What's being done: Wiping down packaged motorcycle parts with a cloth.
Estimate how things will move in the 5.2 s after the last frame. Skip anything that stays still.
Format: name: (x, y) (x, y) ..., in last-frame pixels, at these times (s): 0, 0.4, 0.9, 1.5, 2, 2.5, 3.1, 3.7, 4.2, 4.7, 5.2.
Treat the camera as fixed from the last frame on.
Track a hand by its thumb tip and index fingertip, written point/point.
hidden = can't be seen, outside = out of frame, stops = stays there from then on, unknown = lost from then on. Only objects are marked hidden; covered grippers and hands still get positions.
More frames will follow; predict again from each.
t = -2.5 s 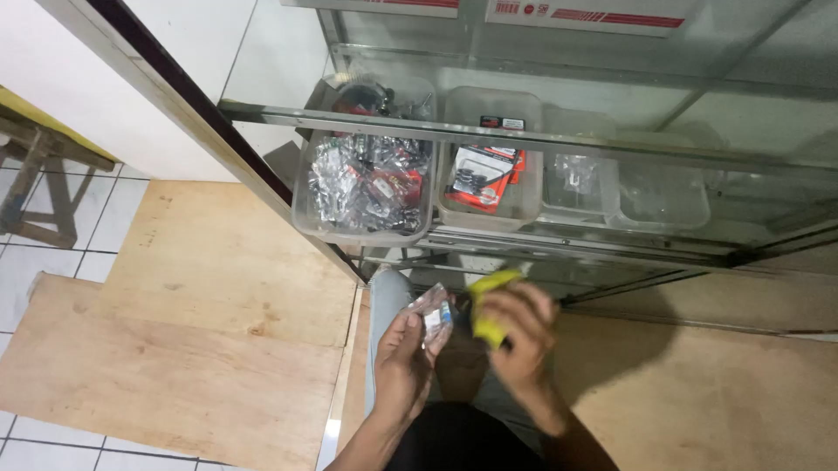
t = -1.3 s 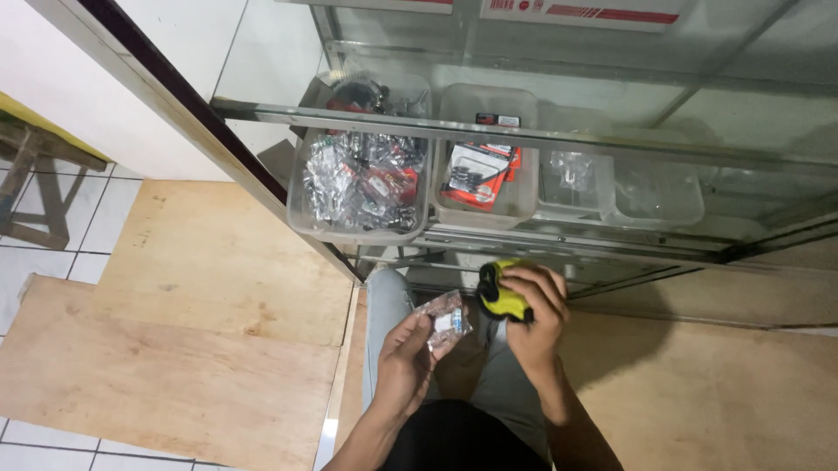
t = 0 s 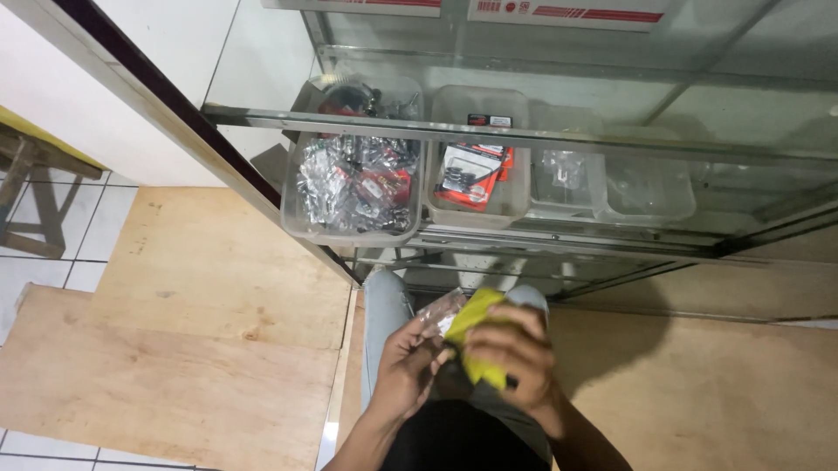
yellow and black cloth: (477, 338) (471, 343) (471, 344) (506, 300) (503, 297) (448, 330) (476, 316) (475, 320) (493, 309) (505, 338) (485, 358)
small clear parts packet with blue and white label: (441, 315) (442, 322) (449, 332) (459, 343) (454, 331) (447, 318) (440, 304) (445, 309) (449, 314) (440, 308) (441, 313)
left hand: (444, 345)/(452, 303) (445, 364)/(464, 305) (443, 373)/(470, 330) (446, 368)/(467, 329) (445, 356)/(461, 312) (441, 343)/(452, 299) (436, 309)/(449, 286) (445, 314)/(456, 291) (434, 310)/(452, 290) (424, 306)/(441, 286) (426, 310)/(446, 296)
right hand: (459, 355)/(465, 350) (449, 368)/(457, 361) (449, 373)/(456, 362) (496, 309)/(504, 305) (493, 304)/(500, 301) (465, 342)/(452, 318) (478, 330)/(478, 303) (474, 327)/(472, 318) (490, 327)/(490, 304) (504, 352)/(497, 330) (483, 379)/(474, 346)

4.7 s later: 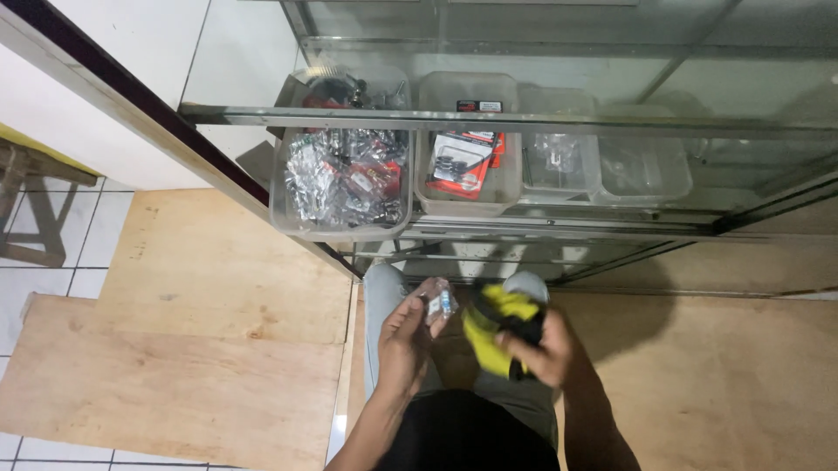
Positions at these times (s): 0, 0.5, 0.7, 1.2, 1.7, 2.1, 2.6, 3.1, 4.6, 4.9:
yellow and black cloth: (500, 328) (482, 350) (480, 303) (471, 352) (453, 340) (458, 294) (469, 343) (497, 298) (513, 302) (477, 334)
small clear parts packet with blue and white label: (435, 301) (435, 306) (444, 318) (428, 304) (436, 300) (447, 318) (434, 299) (439, 314) (439, 308) (448, 307)
left hand: (418, 300)/(435, 279) (421, 304)/(441, 288) (431, 307)/(451, 293) (412, 296)/(436, 285) (419, 297)/(446, 290) (434, 307)/(454, 293) (416, 297)/(433, 280) (430, 316)/(444, 303) (425, 317)/(442, 283) (438, 338)/(454, 293)
right hand: (500, 343)/(493, 321) (480, 371)/(470, 338) (478, 324)/(480, 283) (456, 371)/(461, 356) (450, 350)/(440, 340) (482, 319)/(463, 277) (468, 357)/(463, 333) (503, 294)/(495, 282) (498, 302)/(509, 299) (454, 351)/(460, 345)

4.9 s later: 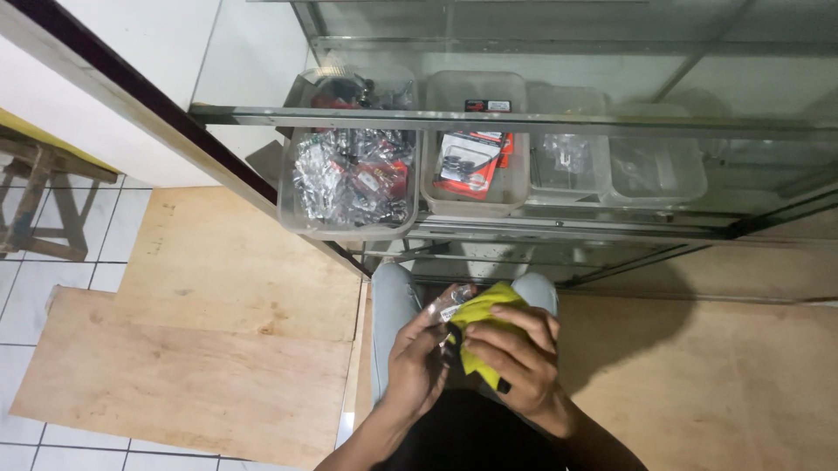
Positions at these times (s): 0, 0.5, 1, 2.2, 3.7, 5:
yellow and black cloth: (481, 332) (489, 337) (502, 294) (452, 342) (541, 346) (540, 342)
small clear parts packet with blue and white label: (452, 305) (447, 301) (456, 320) (441, 301) hidden (554, 152)
left hand: (441, 336)/(459, 291) (445, 339)/(453, 283) (451, 342)/(467, 299) (420, 302)/(446, 285) (571, 168)/(582, 135) (328, 200)/(350, 192)
right hand: (458, 349)/(464, 343) (467, 353)/(479, 340) (492, 296)/(497, 292) (460, 359)/(443, 348) (549, 365)/(538, 329) (540, 357)/(532, 329)

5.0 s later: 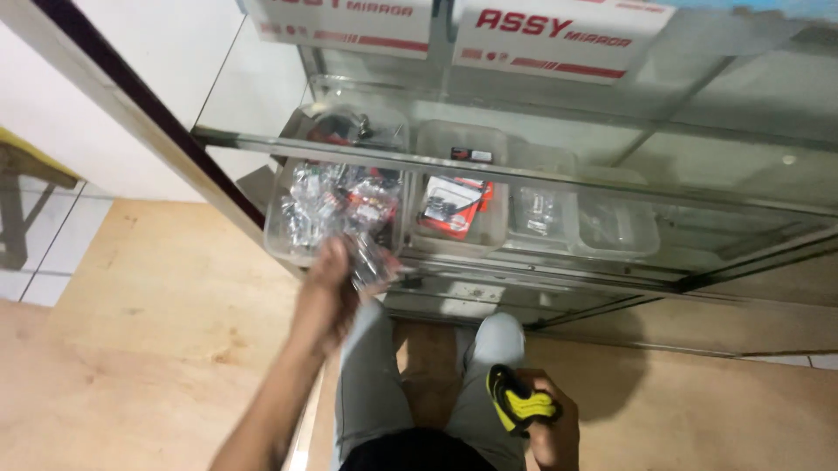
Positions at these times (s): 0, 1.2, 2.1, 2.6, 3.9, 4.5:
yellow and black cloth: (520, 400) (520, 388) (498, 389) (491, 380) (485, 348) (501, 348)
clear packet of metal bolts: (371, 264) (427, 340) (452, 351) (455, 354) (452, 365) (452, 355)
left hand: (336, 241)/(356, 234) (435, 364)/(426, 308) (456, 380)/(465, 329) (441, 362)/(462, 334) (429, 362)/(444, 362) (428, 354)/(454, 333)
right hand: (519, 416)/(512, 385) (521, 406)/(515, 369) (466, 410)/(475, 398) (464, 397)/(475, 387) (467, 354)/(471, 352) (482, 354)/(494, 342)

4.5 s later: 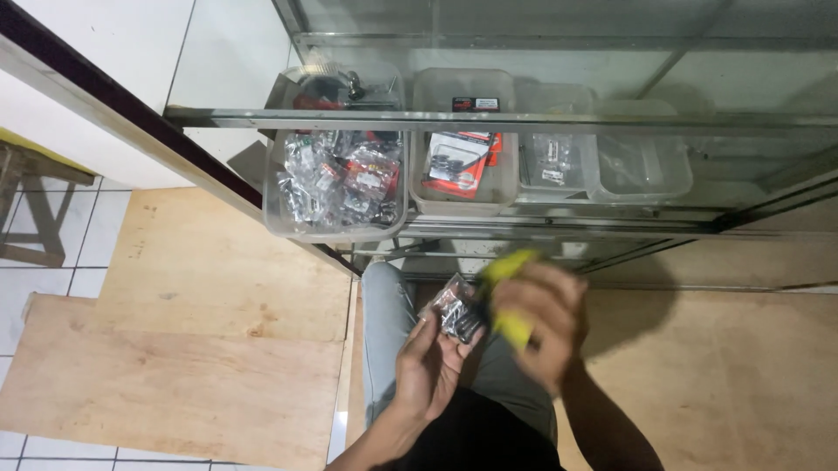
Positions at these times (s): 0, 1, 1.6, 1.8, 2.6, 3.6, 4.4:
yellow and black cloth: (505, 298) (486, 323) (479, 326) (512, 299) (499, 275) (515, 285) (502, 286)
clear packet of metal bolts: (457, 311) (438, 301) (437, 306) (445, 309) (461, 327) (443, 315) (441, 315)
left hand: (432, 314)/(457, 289) (434, 320)/(441, 282) (446, 331)/(455, 292) (441, 327)/(446, 289) (453, 343)/(464, 306) (442, 336)/(446, 292) (434, 334)/(441, 292)
right hand: (487, 307)/(497, 294) (457, 338)/(465, 334) (456, 347)/(462, 335) (495, 307)/(505, 297) (496, 281)/(492, 280) (510, 281)/(515, 280) (499, 285)/(498, 287)

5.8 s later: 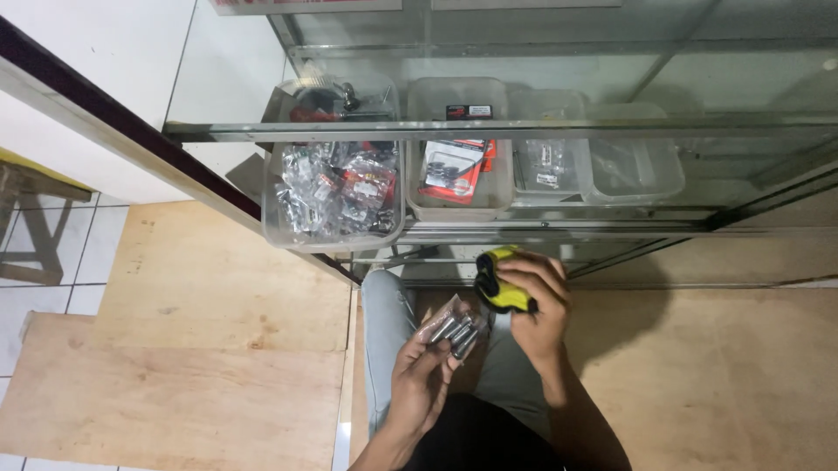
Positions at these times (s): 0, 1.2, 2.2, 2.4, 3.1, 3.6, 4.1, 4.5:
yellow and black cloth: (501, 280) (484, 321) (503, 309) (473, 345) (496, 363) (514, 337) (468, 386) (469, 373)
clear packet of metal bolts: (453, 330) (438, 318) (449, 333) (444, 314) (450, 337) (434, 318) (439, 317) (447, 327)
left hand: (447, 349)/(453, 307) (440, 339)/(446, 308) (442, 352)/(449, 311) (445, 348)/(457, 309) (443, 351)/(427, 283) (430, 317)/(443, 291) (421, 312)/(441, 288) (432, 323)/(459, 304)
right hand: (504, 282)/(499, 274) (462, 332)/(470, 329) (492, 312)/(497, 311) (449, 381)/(457, 365) (499, 361)/(475, 345) (515, 357)/(507, 349) (472, 419)/(468, 415) (451, 407)/(457, 404)

